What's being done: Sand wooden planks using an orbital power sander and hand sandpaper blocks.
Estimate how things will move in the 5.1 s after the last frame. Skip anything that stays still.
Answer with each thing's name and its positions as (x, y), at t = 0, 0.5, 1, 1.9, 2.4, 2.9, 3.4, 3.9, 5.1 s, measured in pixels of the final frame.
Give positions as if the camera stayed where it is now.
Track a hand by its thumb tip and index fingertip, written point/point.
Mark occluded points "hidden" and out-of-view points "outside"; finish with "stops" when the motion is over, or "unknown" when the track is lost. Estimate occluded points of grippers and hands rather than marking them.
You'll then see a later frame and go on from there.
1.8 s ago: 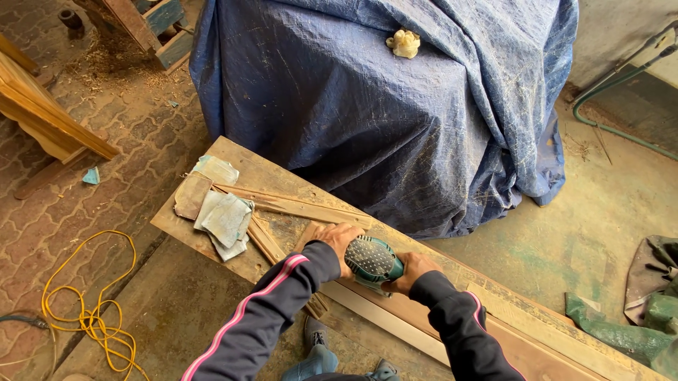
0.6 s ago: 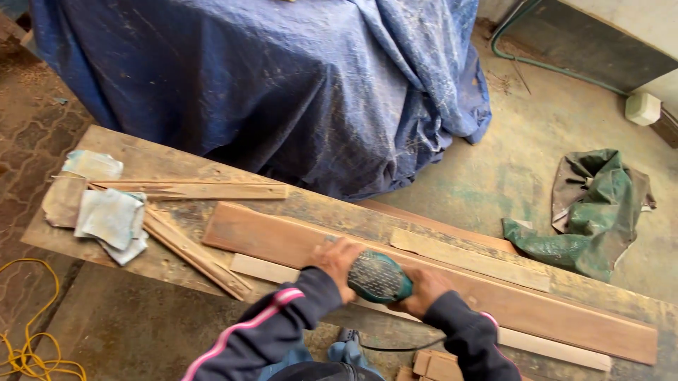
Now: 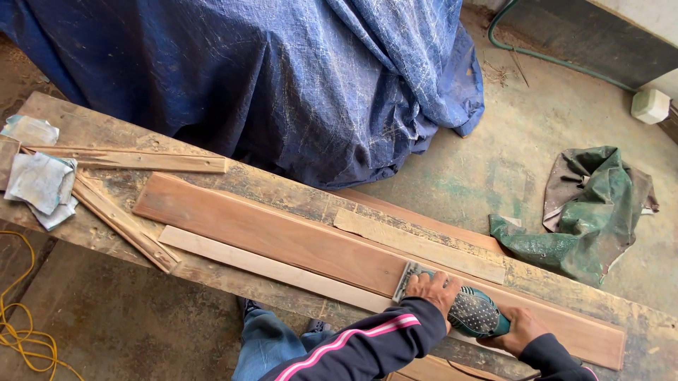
teal orbital power sander: (470, 312) (461, 307) (418, 287) (298, 241) (212, 205) (153, 180) (174, 186) (282, 247) hidden
left hand: (444, 324)/(457, 282) (438, 321)/(448, 278) (397, 304)/(405, 260) (273, 259)/(281, 214) (191, 224)/(201, 179) (130, 198)/(143, 152) (152, 204)/(166, 161) (245, 248)/(261, 201) (382, 311)/(368, 259)
right hand: (478, 340)/(486, 319) (471, 336)/(475, 312) (429, 315)/(435, 295) (307, 270)/(319, 244) (221, 231)/(237, 213) (165, 205)/(183, 191) (185, 211)/(202, 196) (280, 289)/(301, 274) unknown

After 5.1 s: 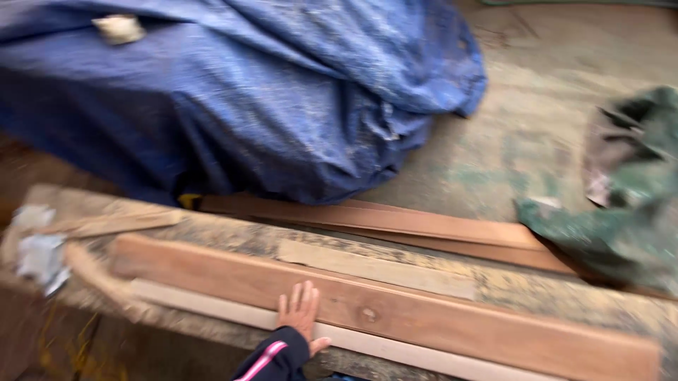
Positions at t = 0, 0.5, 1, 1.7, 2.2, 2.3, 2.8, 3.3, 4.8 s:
brown sandpaper piece: (11, 247) (11, 247) (11, 247) outside outside outside (77, 271) (110, 283) (107, 252)
pale blue-white sandpaper piece: (42, 257) (42, 257) (42, 257) (14, 231) (101, 217) (113, 222) (148, 271) (139, 325) hidden
left hand: (330, 342)/(314, 289) (285, 303)/(260, 270) (65, 292)/(49, 287) (13, 243)/outside outside (2, 250)/outside (137, 300)/(94, 267) (140, 344)/(134, 334) unknown

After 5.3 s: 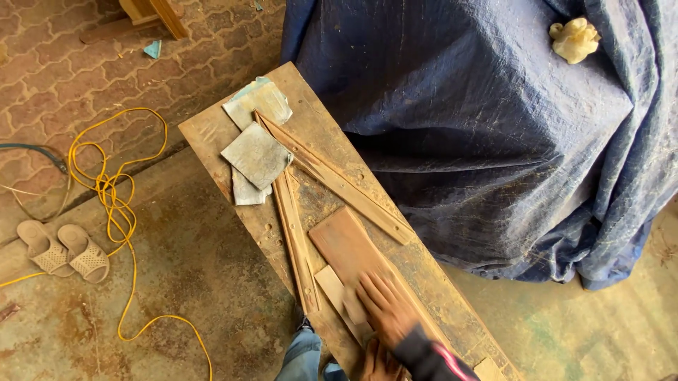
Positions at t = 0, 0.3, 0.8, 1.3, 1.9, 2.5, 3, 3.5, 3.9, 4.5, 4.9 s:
brown sandpaper piece: (360, 301) (326, 258) outside outside outside outside outside outside outside outside outside
pale blue-white sandpaper piece: hidden hidden (378, 307) (394, 315) (341, 250) (341, 253) (340, 251) (336, 251) (331, 246) stops
right hand: (371, 305)/(359, 281) (341, 270)/(323, 249) outside outside outside outside/(412, 376) outside outside/(399, 371) outside outside outside

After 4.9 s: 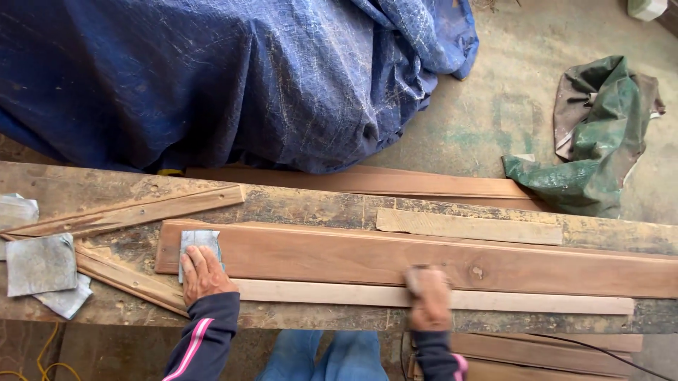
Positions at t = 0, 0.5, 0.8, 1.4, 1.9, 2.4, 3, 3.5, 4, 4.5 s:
brown sandpaper piece: (423, 279) (400, 284) (514, 277) (515, 270) (511, 271) (512, 271) (512, 272) (512, 274) (445, 294) (381, 287)
pale blue-white sandpaper piece: (199, 252) (210, 265) (436, 287) (431, 266) (423, 267) (439, 275) (395, 250) (432, 265) (302, 260) (254, 263)
left hand: (218, 269)/(202, 248) (232, 278)/(215, 258) (436, 303)/(428, 284) (432, 284)/(427, 265) (421, 281)/(416, 263) (439, 293)/(436, 274) (397, 267)/(395, 249) (433, 285)/(429, 264) (312, 280)/(304, 259) (263, 280)/(253, 263)
right hand: (421, 287)/(413, 271) (406, 296)/(401, 272) (516, 287)/(517, 269) (511, 283)/(513, 264) (508, 283)/(510, 263) (507, 284)/(510, 264) (507, 283)/(510, 263) (507, 289)/(510, 269) (457, 304)/(439, 284) (395, 295)/(371, 278)

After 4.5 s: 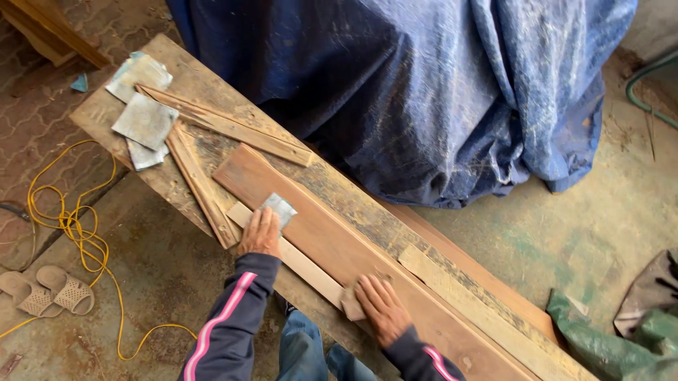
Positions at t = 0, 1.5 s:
brown sandpaper piece: (361, 297) (275, 201)
pale blue-white sandpaper piece: (274, 213) (259, 182)
left hand: (273, 231)/(274, 212) (256, 202)/(258, 182)
right hand: (369, 313)/(358, 284) (278, 218)/(271, 190)

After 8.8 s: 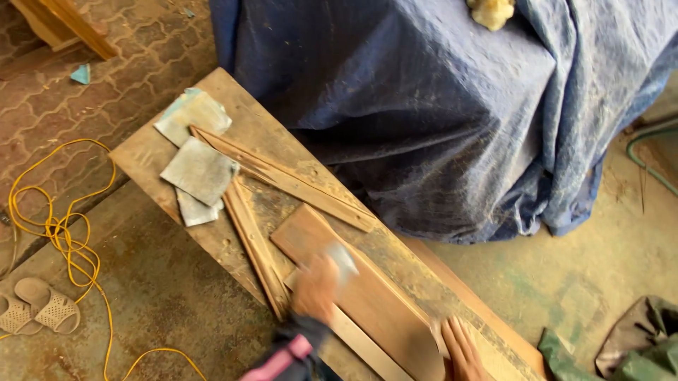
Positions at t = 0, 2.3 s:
pale blue-white sandpaper piece: (337, 265) (311, 220)
left hand: (329, 282)/(331, 260) (318, 251)/(317, 228)

